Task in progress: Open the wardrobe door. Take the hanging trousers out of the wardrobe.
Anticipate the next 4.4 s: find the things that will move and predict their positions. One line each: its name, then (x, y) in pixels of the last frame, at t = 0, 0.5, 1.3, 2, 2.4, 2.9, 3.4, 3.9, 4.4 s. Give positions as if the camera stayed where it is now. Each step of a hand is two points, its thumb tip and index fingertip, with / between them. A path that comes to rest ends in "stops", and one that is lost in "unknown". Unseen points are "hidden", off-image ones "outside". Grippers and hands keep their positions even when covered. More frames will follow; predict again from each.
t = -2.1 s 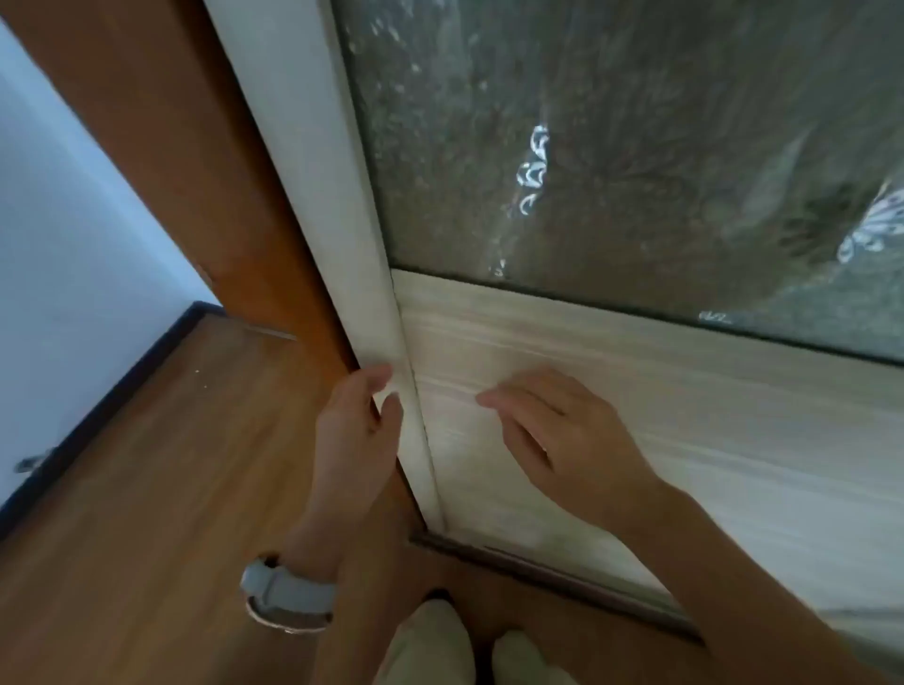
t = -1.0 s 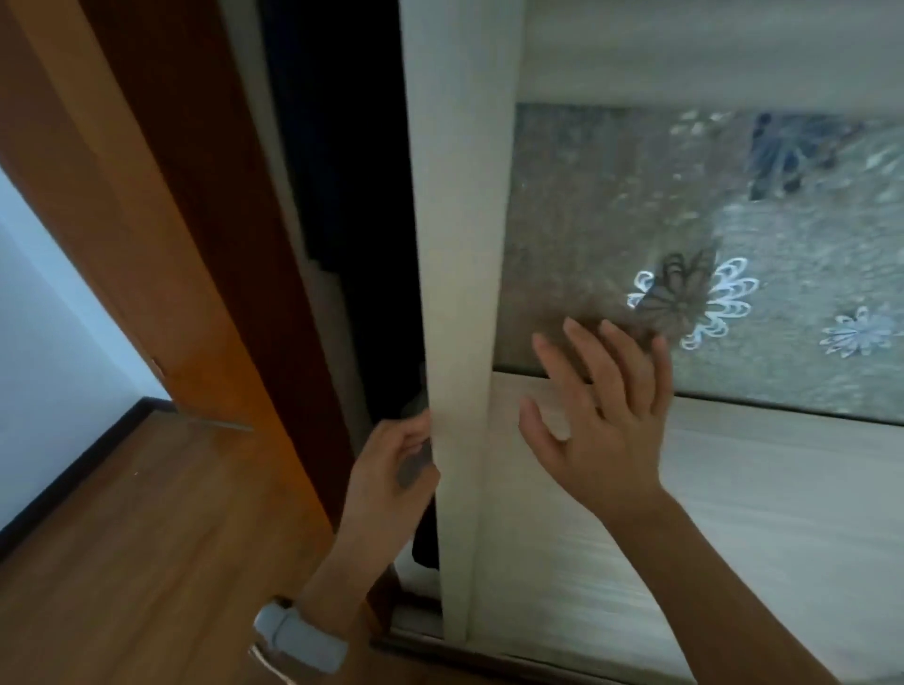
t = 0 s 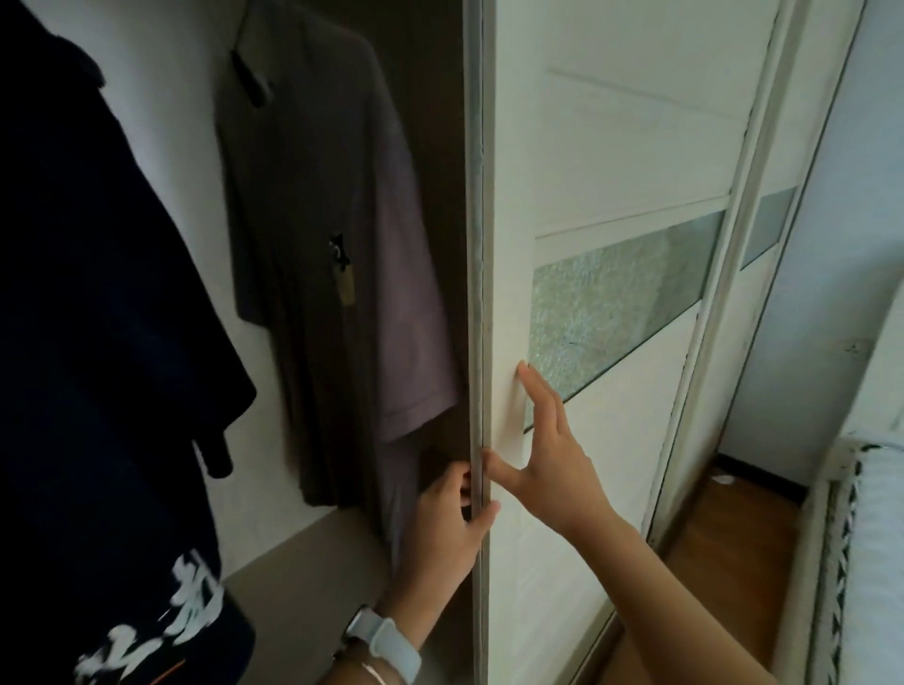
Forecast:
sliding wardrobe door: (607, 297) (641, 278) stops
navy shorts on purple hanger: (106, 395) (106, 395) (106, 395) (106, 395) (131, 288) (126, 241) (85, 221) outside hidden
left hand: (503, 498)/(483, 464) (559, 450)/(540, 431) (513, 447)/(517, 444) outside outside outside outside outside unknown
right hand: (474, 448)/(522, 360) (536, 407)/(573, 333) (552, 402)/(565, 361) (100, 156)/(65, 167) outside outside outside outside unknown

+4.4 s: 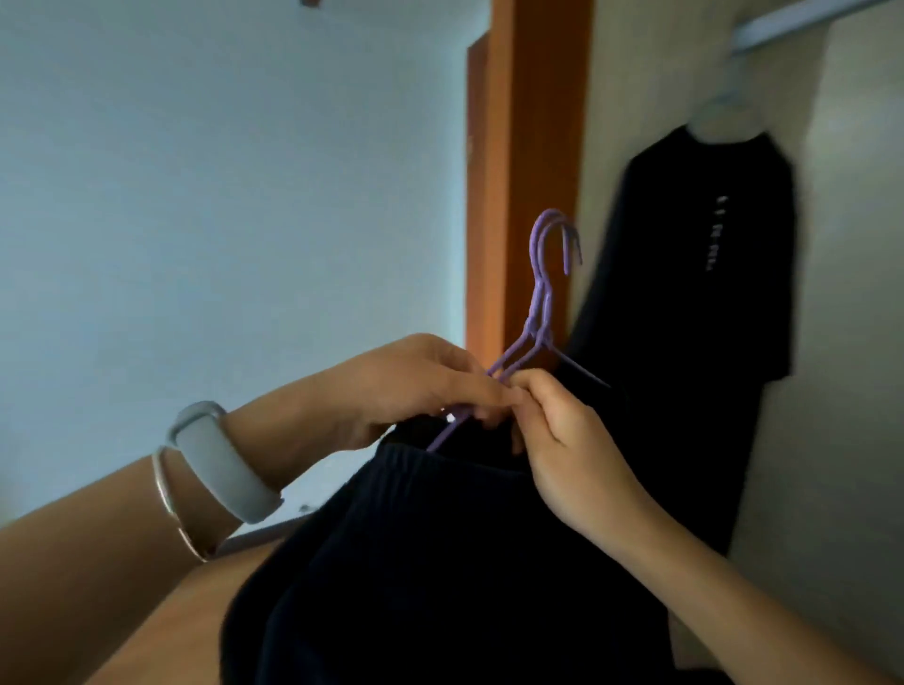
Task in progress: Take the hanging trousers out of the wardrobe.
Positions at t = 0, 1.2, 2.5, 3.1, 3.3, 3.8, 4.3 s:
navy shorts on purple hanger: (445, 579) (143, 473) outside outside hidden hidden hidden
black trousers on purple hanger: (438, 435) (157, 376) outside hidden hidden hidden hidden
left hand: (517, 392)/(501, 417) (86, 339)/(85, 350) outside unknown
right hand: (507, 380)/(484, 401) (163, 326)/(178, 331) outside unknown

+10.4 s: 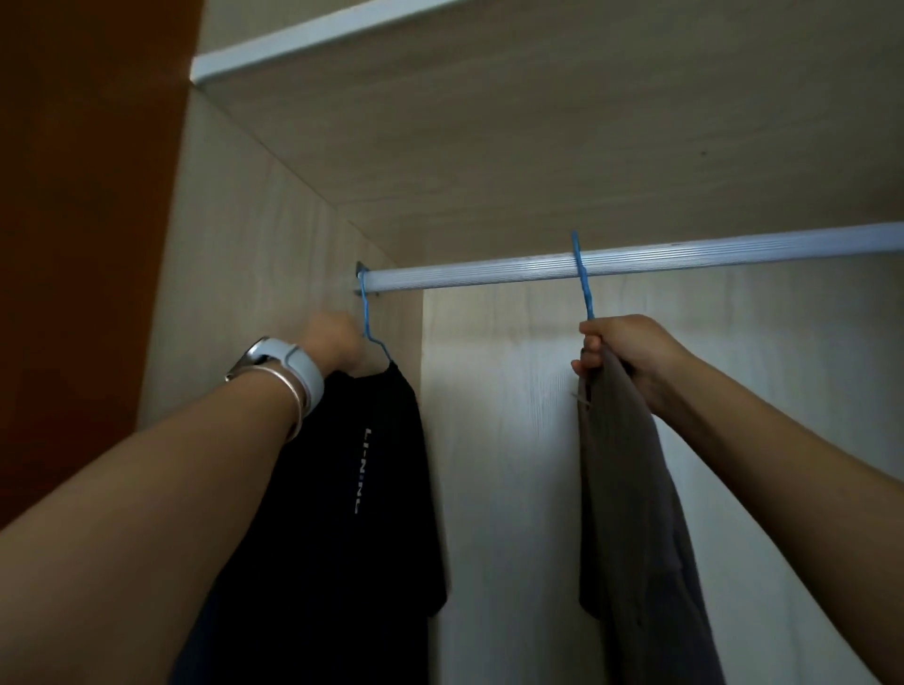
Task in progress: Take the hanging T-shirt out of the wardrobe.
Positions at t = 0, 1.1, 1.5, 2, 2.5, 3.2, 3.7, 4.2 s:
black T-shirt on blue hanger: (346, 537) outside hidden hidden hidden hidden hidden hidden
left hand: (361, 348)/(349, 349) outside unknown
right hand: (580, 329)/(574, 333) outside unknown

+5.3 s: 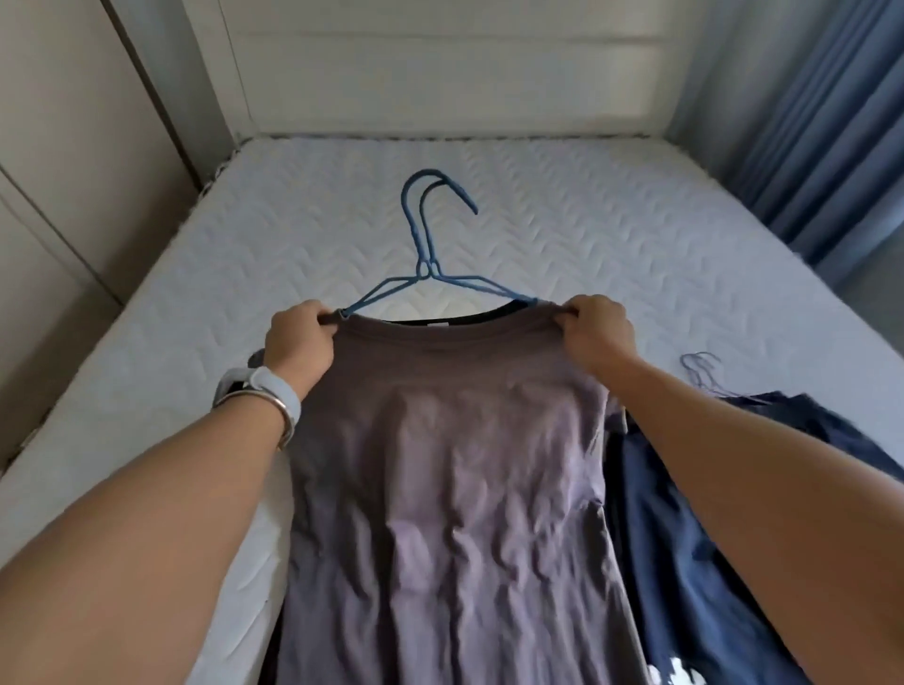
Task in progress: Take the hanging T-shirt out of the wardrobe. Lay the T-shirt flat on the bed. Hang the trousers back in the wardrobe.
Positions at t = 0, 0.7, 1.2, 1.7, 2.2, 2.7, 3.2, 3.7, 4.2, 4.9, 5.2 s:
navy shorts on purple hanger: (720, 565) (720, 565) (720, 565) (720, 565) (720, 565) (720, 565) (720, 565) (777, 529) (895, 533) outside outside
grey-purple T-shirt on blue hanger: (445, 508) (451, 587) stops
black T-shirt on blue hanger: (459, 318) outside outside outside outside outside hidden hidden hidden hidden hidden
left hand: (329, 319)/(327, 313) (374, 604)/(392, 595) outside outside outside outside (828, 519)/(802, 506) (724, 445)/(688, 421) (868, 368)/(861, 385) unknown
right hand: (563, 309)/(559, 308) (633, 596)/(614, 589) outside outside outside outside outside (747, 398)/(739, 388) (878, 385)/(857, 393) unknown

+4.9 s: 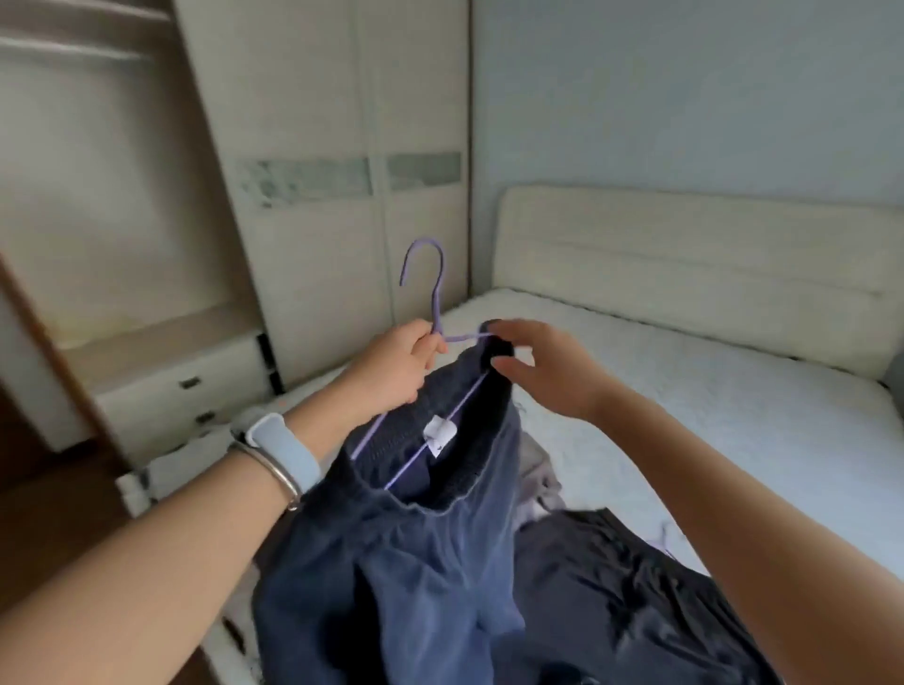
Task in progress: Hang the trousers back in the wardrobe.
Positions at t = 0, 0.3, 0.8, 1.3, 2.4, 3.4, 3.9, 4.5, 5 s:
navy shorts on purple hanger: (403, 551) (235, 502) outside outside outside (88, 239) (131, 211) (79, 166) (25, 160)
left hand: (432, 332)/(444, 357) (123, 251)/(141, 276) outside outside outside (90, 169)/(88, 169) (96, 142)/(104, 145) (46, 117)/(52, 121) (12, 100)/(2, 94)
right hand: (495, 356)/(484, 326) (82, 247)/(107, 246) outside outside outside (84, 177)/(87, 188) (83, 167)/(97, 174) (40, 113)/(37, 117) outside

